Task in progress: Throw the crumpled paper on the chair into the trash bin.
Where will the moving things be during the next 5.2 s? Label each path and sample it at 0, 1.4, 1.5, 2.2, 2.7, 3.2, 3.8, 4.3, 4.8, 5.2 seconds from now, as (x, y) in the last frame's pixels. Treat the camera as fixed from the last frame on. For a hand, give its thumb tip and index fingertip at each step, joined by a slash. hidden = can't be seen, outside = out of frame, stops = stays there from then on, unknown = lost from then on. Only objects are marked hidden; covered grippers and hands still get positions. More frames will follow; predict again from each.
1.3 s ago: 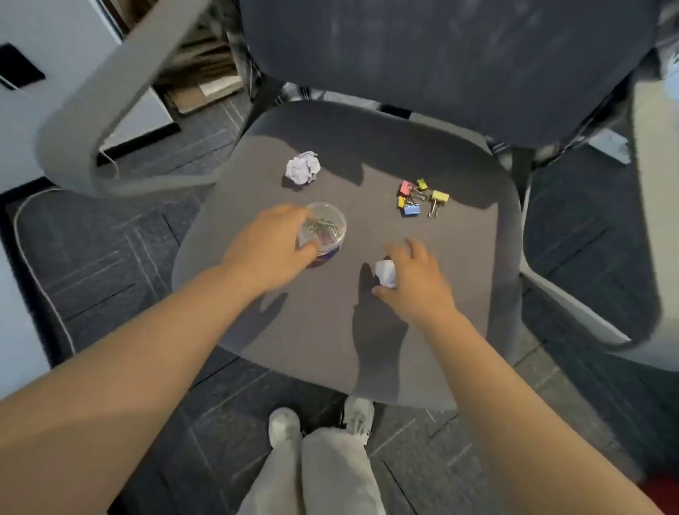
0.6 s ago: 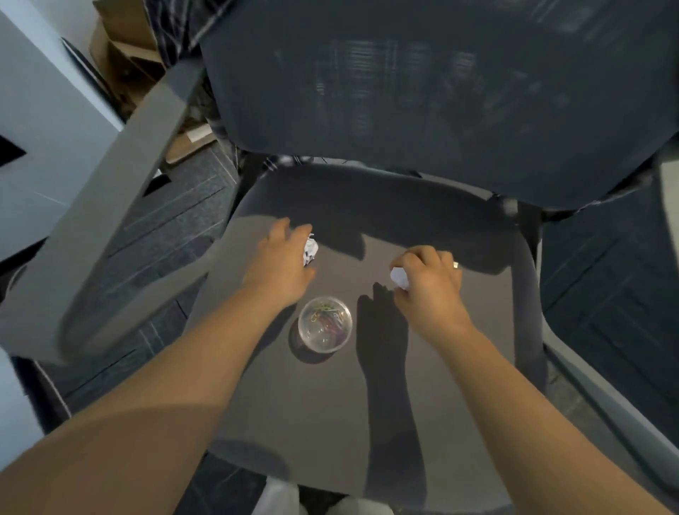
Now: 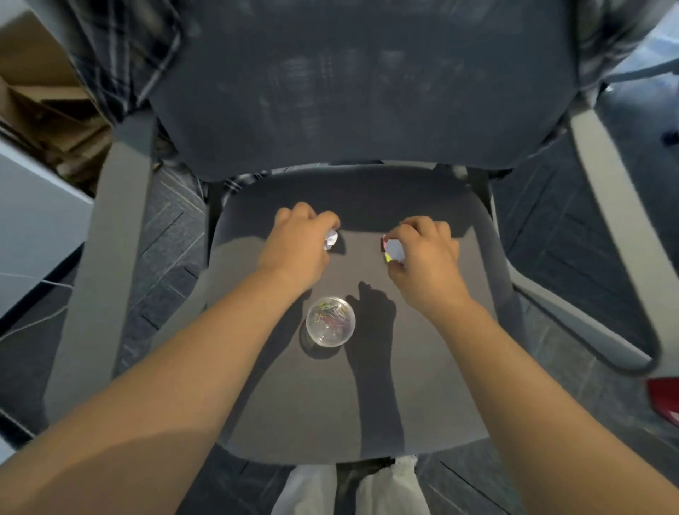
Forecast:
crumpled white paper ball: (330, 239) outside outside outside outside hidden hidden hidden hidden hidden
crumpled white paper ball: (395, 250) outside outside outside outside hidden hidden hidden hidden hidden
left hand: (317, 239)/(332, 220) outside outside outside outside outside outside outside outside outside
right hand: (394, 254)/(388, 229) outside outside outside outside outside outside outside outside outside

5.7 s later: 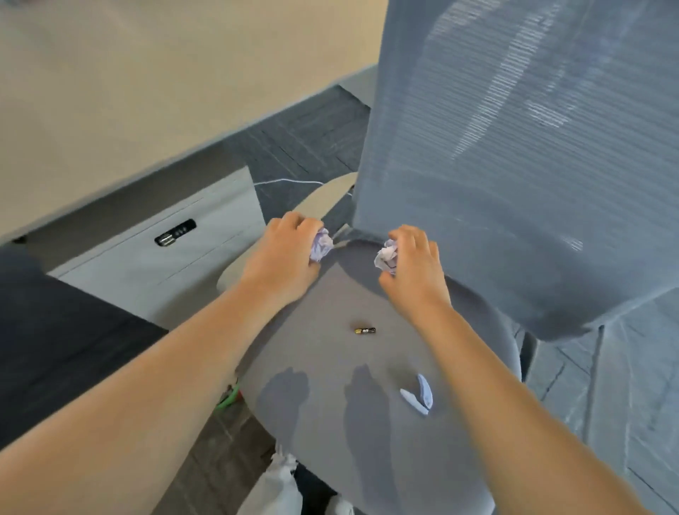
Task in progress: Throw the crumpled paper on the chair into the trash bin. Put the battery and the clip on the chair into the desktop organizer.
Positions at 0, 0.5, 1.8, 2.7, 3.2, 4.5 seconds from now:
crumpled white paper ball: (320, 244) (103, 406) hidden hidden hidden hidden
crumpled white paper ball: (387, 257) (189, 370) hidden hidden hidden hidden
black and gold battery: (365, 330) (365, 330) (365, 330) (365, 330) hidden outside
light blue clip: (419, 396) (419, 396) (419, 396) (419, 396) (428, 362) (71, 151)
left hand: (315, 256)/(319, 224) (94, 431)/(84, 382) (135, 412)/(140, 396) (366, 370)/(367, 357) (366, 333)/(367, 323) outside
right hand: (393, 266)/(389, 241) (193, 391)/(179, 348) (212, 382)/(218, 362) (407, 407)/(418, 376) (420, 366)/(423, 356) (47, 173)/(37, 115)

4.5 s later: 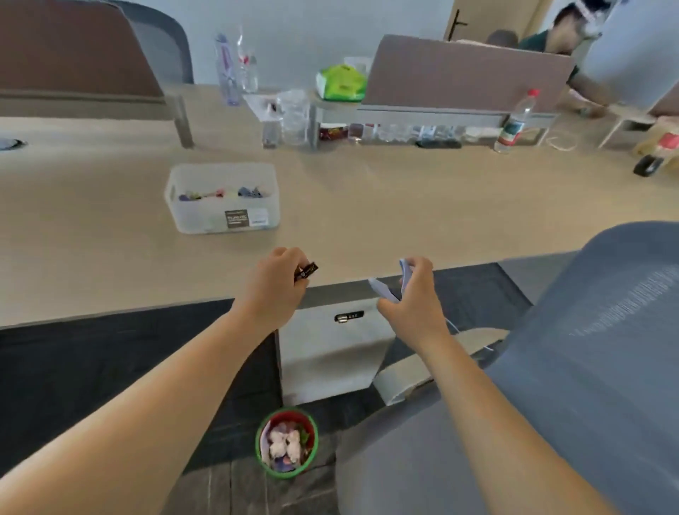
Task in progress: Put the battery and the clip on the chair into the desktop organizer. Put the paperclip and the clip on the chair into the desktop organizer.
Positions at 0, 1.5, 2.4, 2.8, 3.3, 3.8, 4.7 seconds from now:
black and gold battery: (306, 272) (215, 191) hidden hidden hidden hidden hidden
light blue clip: (394, 284) (237, 195) (237, 195) hidden hidden hidden hidden
left hand: (304, 273)/(304, 263) (200, 181)/(213, 183) outside unknown
right hand: (382, 292)/(391, 264) (248, 170)/(250, 162) outside outside unknown

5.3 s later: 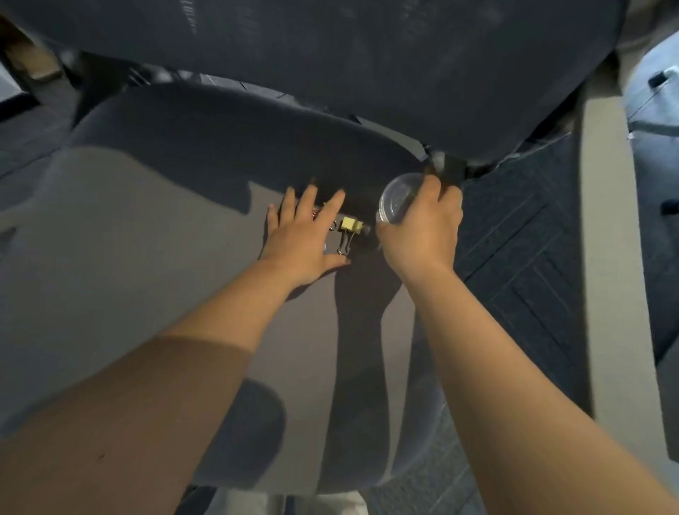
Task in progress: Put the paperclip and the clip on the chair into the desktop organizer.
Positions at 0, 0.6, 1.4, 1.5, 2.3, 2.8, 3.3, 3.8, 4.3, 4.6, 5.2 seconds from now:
clear round paperclip tub: (402, 202) (385, 208) (375, 177) (355, 203) (361, 195) hidden hidden hidden outside outside outside
bunch of colorful binder clips: (343, 226) (318, 239) (253, 255) (259, 259) (248, 204) hidden hidden hidden outside outside hidden
left hand: (347, 253)/(339, 183) (299, 256)/(306, 245) (262, 250)/(236, 222) (264, 264)/(243, 244) (257, 203)/(253, 188) unknown
right hand: (383, 217)/(427, 168) (362, 224)/(410, 174) (344, 213)/(412, 108) (331, 233)/(386, 145) (328, 227)/(400, 125) unknown

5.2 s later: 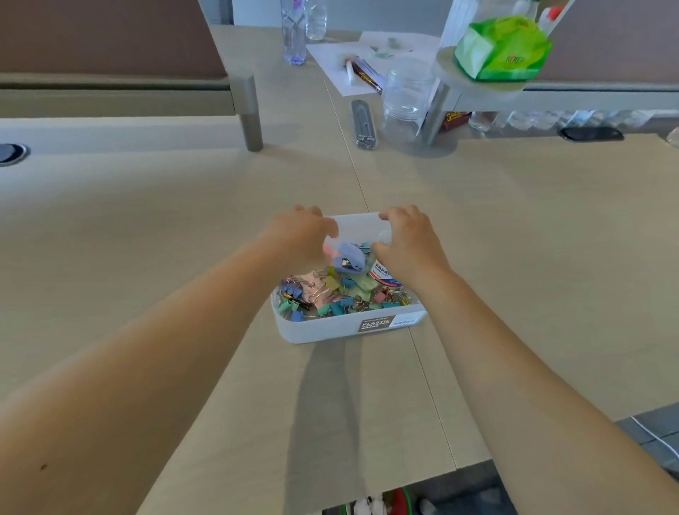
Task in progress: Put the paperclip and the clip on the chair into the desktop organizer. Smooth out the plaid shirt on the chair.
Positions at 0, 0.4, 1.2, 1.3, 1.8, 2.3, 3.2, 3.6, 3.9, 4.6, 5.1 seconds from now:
left hand: (330, 252)/(336, 228) (160, 262)/(160, 234) unknown
right hand: (377, 239)/(381, 210) (254, 247)/(258, 221) unknown

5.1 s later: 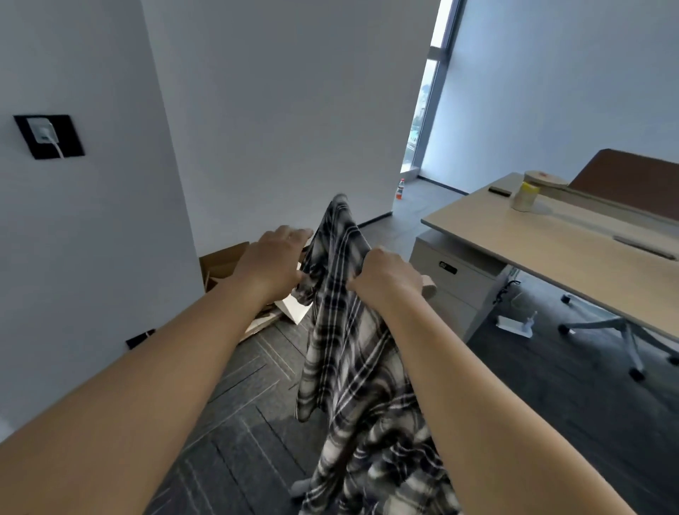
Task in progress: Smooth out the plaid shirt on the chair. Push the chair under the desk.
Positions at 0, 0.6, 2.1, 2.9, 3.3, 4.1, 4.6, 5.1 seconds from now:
gray office chair with plaid shirt: (366, 366) (403, 392) outside outside outside outside outside outside
left hand: (305, 271)/(310, 224) (398, 305)/(390, 262) outside outside outside outside outside outside
right hand: (358, 278)/(368, 265) (424, 328)/(455, 321) outside outside outside outside outside unknown

